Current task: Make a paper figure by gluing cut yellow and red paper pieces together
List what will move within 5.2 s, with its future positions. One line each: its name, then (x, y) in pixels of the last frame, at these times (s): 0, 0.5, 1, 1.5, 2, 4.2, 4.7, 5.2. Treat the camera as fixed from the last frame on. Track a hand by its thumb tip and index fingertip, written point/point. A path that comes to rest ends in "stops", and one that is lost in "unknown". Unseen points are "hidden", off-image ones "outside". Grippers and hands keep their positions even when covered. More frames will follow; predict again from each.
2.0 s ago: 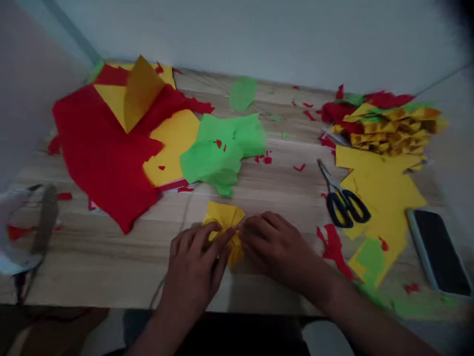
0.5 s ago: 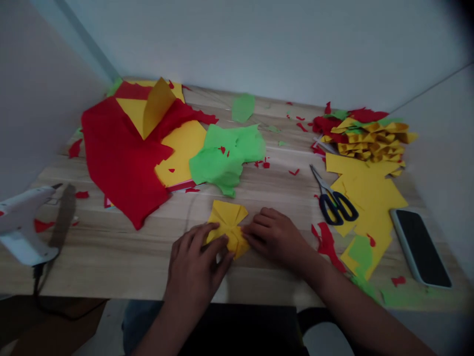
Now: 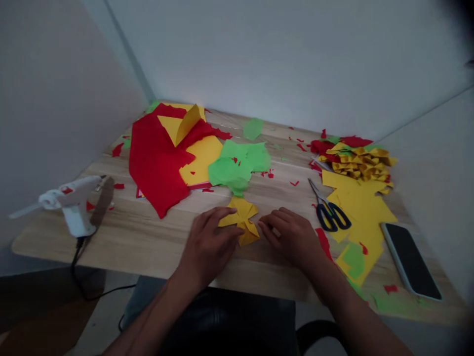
white hot glue gun: (74, 201) (149, 207) (195, 211) (213, 223) (272, 235) hidden hidden hidden
right hand: (262, 225)/(262, 229) (211, 269)/(209, 277) (153, 270)/(164, 240) (180, 268)/(184, 252) (257, 237)/(245, 233) unknown

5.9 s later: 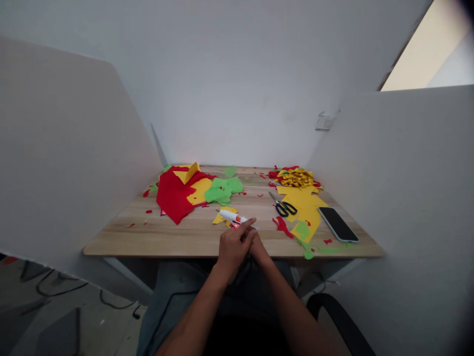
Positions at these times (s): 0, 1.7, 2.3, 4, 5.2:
white hot glue gun: (233, 219) (223, 213) (221, 214) (217, 211) (253, 215)
translucent glue stick: hidden (273, 182) (246, 180) (270, 180) hidden
left hand: (251, 231)/(252, 221) (228, 224)/(232, 226) (226, 222)/(229, 227) (222, 218)/(227, 224) (217, 221)/(218, 214)
right hand: (239, 231)/(234, 234) (273, 183)/(274, 184) (244, 176)/(242, 179) (271, 178)/(268, 181) (251, 218)/(247, 228)

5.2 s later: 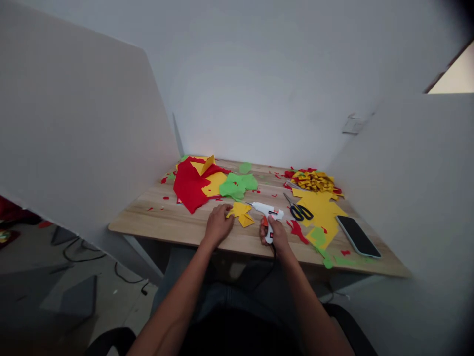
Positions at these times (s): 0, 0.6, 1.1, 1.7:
right hand: (268, 216)/(262, 226) (262, 219)/(268, 236) (264, 220)/(269, 235) (260, 224)/(268, 238)

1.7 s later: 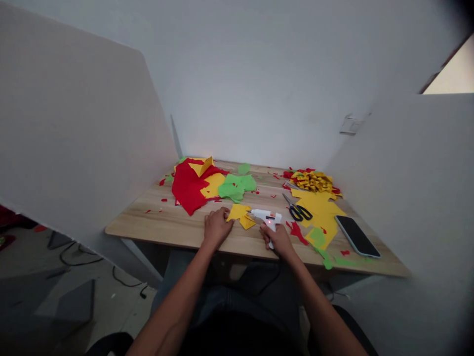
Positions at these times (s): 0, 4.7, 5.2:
white hot glue gun: (267, 219) (274, 224) (274, 224)

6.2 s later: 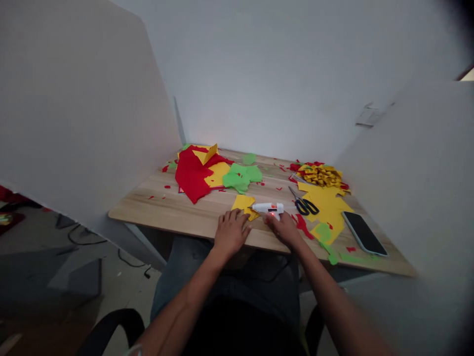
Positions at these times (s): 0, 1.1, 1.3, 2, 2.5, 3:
white hot glue gun: (269, 209) (281, 201) (282, 205) (327, 276) (340, 281) (335, 279)
folded yellow paper figure: (244, 207) (249, 210) (249, 210) (261, 205) stops
left hand: (250, 227)/(250, 216) (246, 217)/(242, 213) (242, 203)/(237, 197) (287, 256)/(286, 245) (292, 268)/(287, 238) (290, 263)/(281, 230)
right hand: (268, 213)/(268, 219) (273, 204)/(272, 213) (281, 206)/(273, 212) (296, 284)/(281, 294) unknown

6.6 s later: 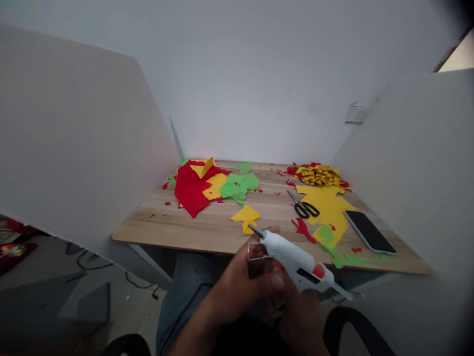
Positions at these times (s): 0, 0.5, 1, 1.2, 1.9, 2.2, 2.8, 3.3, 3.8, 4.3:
white hot glue gun: (296, 265) (291, 264) (292, 264) (289, 262) (277, 227) (265, 221) (261, 216) stops
left hand: (283, 280)/(282, 239) (252, 247)/(256, 223) (237, 231)/(247, 220) (239, 226)/(245, 222) (241, 220)/(238, 211) (245, 229)/(244, 216) stops
right hand: (269, 264)/(268, 288) (269, 267)/(260, 289) (269, 267)/(257, 290) (268, 264)/(258, 283) (269, 229)/(269, 236) (263, 226)/(267, 230) (259, 223)/(265, 224) stops

